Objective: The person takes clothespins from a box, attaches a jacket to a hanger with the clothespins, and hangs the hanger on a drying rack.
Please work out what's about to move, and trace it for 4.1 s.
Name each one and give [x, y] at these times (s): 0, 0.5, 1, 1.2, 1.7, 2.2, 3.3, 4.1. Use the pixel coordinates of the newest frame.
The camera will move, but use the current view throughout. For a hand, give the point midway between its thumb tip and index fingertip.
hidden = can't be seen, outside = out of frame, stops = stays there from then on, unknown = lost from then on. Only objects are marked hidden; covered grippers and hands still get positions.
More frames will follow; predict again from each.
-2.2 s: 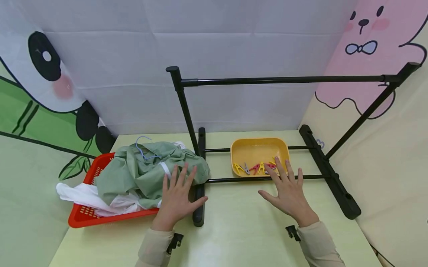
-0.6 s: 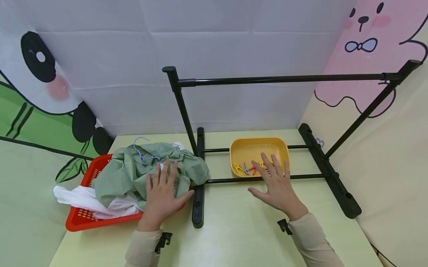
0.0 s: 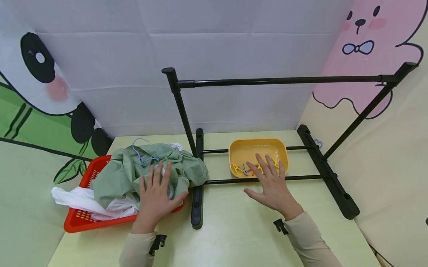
left hand: [173, 177] [169, 177] [165, 178] [164, 178] [161, 178] [156, 179] [151, 177] [146, 177]

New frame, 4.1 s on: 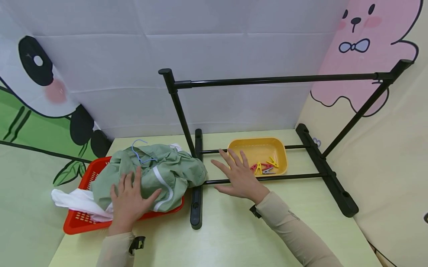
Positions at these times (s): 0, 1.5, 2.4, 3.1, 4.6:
left hand: [145, 178] [137, 178] [135, 178] unknown
right hand: [208, 173] [198, 168] [192, 168] [188, 170] [181, 171]

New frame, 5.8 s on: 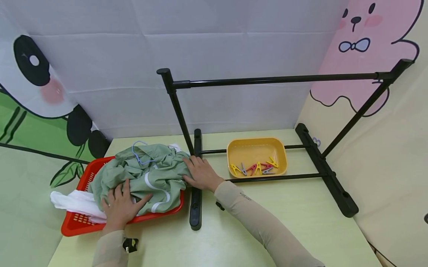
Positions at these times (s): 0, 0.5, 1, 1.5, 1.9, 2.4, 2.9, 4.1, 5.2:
light blue hanger: [139, 161] [139, 161] [139, 162] [138, 161] [137, 161] [136, 161] [133, 159] [130, 159] [129, 157]
right hand: [178, 167] [177, 164] [177, 163] [178, 162] [179, 163] [180, 164] [180, 163] [179, 159] [182, 157]

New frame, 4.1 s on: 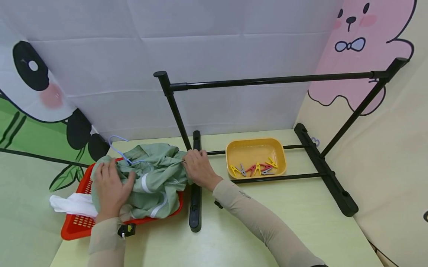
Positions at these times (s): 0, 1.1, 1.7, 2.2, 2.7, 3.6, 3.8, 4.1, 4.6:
green jacket with white zipper: [142, 179] [144, 178] [144, 177] [145, 176] [145, 176] [146, 174] stops
light blue hanger: [128, 161] [127, 159] [127, 158] [127, 158] [127, 157] [127, 150] [127, 148] [127, 146] [131, 142]
right hand: [178, 160] [180, 158] [181, 157] [182, 155] [182, 154] [187, 150] [188, 149] [189, 148] [192, 147]

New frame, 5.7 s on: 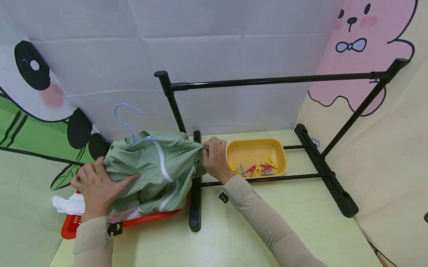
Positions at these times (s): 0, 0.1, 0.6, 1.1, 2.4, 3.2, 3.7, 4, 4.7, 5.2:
green jacket with white zipper: [151, 170] [151, 170] [152, 170] [152, 170] [159, 172] stops
light blue hanger: [136, 138] [136, 138] [137, 138] [139, 138] [153, 141] [154, 142] [156, 143] [155, 143] stops
right hand: [197, 145] [197, 145] [198, 146] [200, 147] [208, 154] [211, 155] [213, 157] [214, 158] [223, 159] [232, 159]

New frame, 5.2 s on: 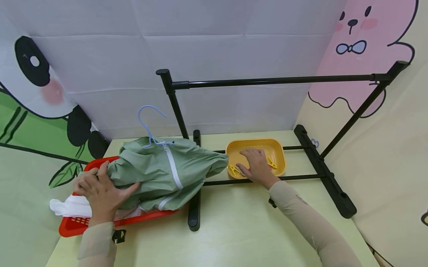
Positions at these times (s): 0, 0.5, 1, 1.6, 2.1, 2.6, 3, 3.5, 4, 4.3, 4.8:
right hand: [232, 158] [239, 160] [243, 161] [247, 162] [248, 162] [249, 163] [249, 165] stops

